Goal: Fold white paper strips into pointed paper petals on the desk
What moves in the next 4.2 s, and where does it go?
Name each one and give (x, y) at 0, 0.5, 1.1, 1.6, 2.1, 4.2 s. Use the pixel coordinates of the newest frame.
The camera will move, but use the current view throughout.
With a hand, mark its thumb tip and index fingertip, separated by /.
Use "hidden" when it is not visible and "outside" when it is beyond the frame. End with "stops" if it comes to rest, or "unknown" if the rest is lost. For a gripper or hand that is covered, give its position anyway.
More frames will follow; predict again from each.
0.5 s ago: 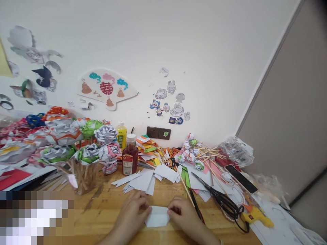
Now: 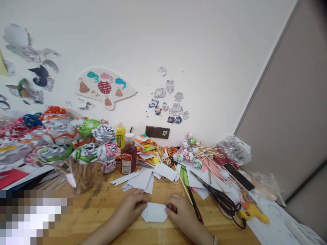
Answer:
white paper folded into a narrow petal strip: (155, 212) (154, 213) (154, 217) (153, 218) (155, 219) (156, 211)
left hand: (145, 204)/(149, 208) (145, 207)/(149, 211) (142, 209)/(150, 218) (146, 212)/(151, 220) (154, 215)/(159, 213) unknown
right hand: (169, 209)/(165, 211) (168, 208)/(164, 211) (167, 210)/(166, 213) (160, 213)/(159, 210) (161, 214)/(156, 211) (162, 219)/(168, 213)

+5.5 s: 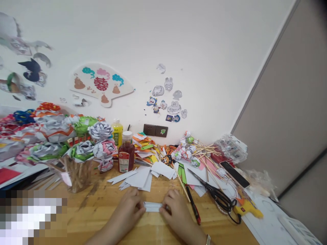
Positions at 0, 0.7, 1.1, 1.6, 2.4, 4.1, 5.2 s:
left hand: (141, 207)/(142, 212) (141, 208)/(141, 211) (141, 208)/(141, 211) (149, 207)/(150, 213) (144, 200)/(142, 204) unknown
right hand: (162, 209)/(163, 210) (157, 213)/(155, 214) (172, 214)/(160, 214) (161, 214)/(157, 213) (164, 203)/(166, 205) (160, 208)/(154, 207) (164, 202)/(160, 199)

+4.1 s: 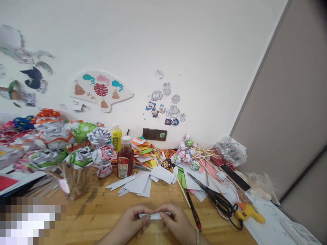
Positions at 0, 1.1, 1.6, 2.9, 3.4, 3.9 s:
white paper folded into a narrow petal strip: (155, 216) (155, 210) (156, 208) hidden hidden (128, 189)
white paper sheet with folded corners: hidden hidden hidden hidden (134, 181) (162, 202)
right hand: (160, 214)/(154, 214) (164, 208)/(160, 205) (168, 202)/(163, 196) unknown

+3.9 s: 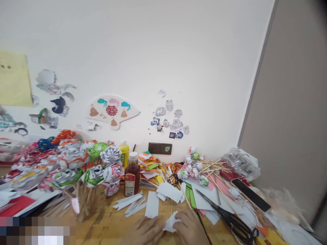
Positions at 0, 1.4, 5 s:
white paper sheet with folded corners: (171, 223) (176, 222) (166, 242)
white rectangular paper sheet: hidden (164, 209) (154, 198)
left hand: (156, 240)/(166, 231) (141, 223)/(155, 210) unknown
right hand: (178, 221)/(176, 228) (185, 226)/(179, 225) (173, 238)/(171, 240)

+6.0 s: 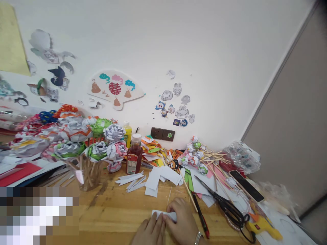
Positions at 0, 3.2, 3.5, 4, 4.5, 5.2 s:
white paper sheet with folded corners: (164, 216) (160, 217) (158, 211) (159, 210) (161, 210) (160, 212)
right hand: (167, 215)/(168, 215) (171, 210)/(167, 212) (171, 216)/(164, 221) (167, 219)/(161, 221) (166, 226)/(164, 227) (162, 228)/(163, 224)

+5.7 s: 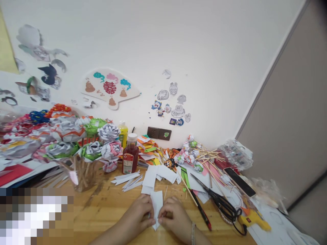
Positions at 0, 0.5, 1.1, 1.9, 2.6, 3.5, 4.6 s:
white paper sheet with folded corners: (156, 209) (156, 215) (156, 213) (156, 216) (155, 214) stops
left hand: (155, 222)/(152, 221) (155, 239)/(152, 234) (155, 228)/(151, 226) (156, 238)/(152, 233) (157, 227)/(152, 227) (157, 228)/(152, 225) (154, 224)/(154, 221)
right hand: (158, 222)/(157, 220) (158, 231)/(159, 228) (157, 226)/(157, 224) (156, 232)/(158, 228) (157, 225)/(157, 223) (153, 233)/(157, 222) (162, 219)/(157, 220)

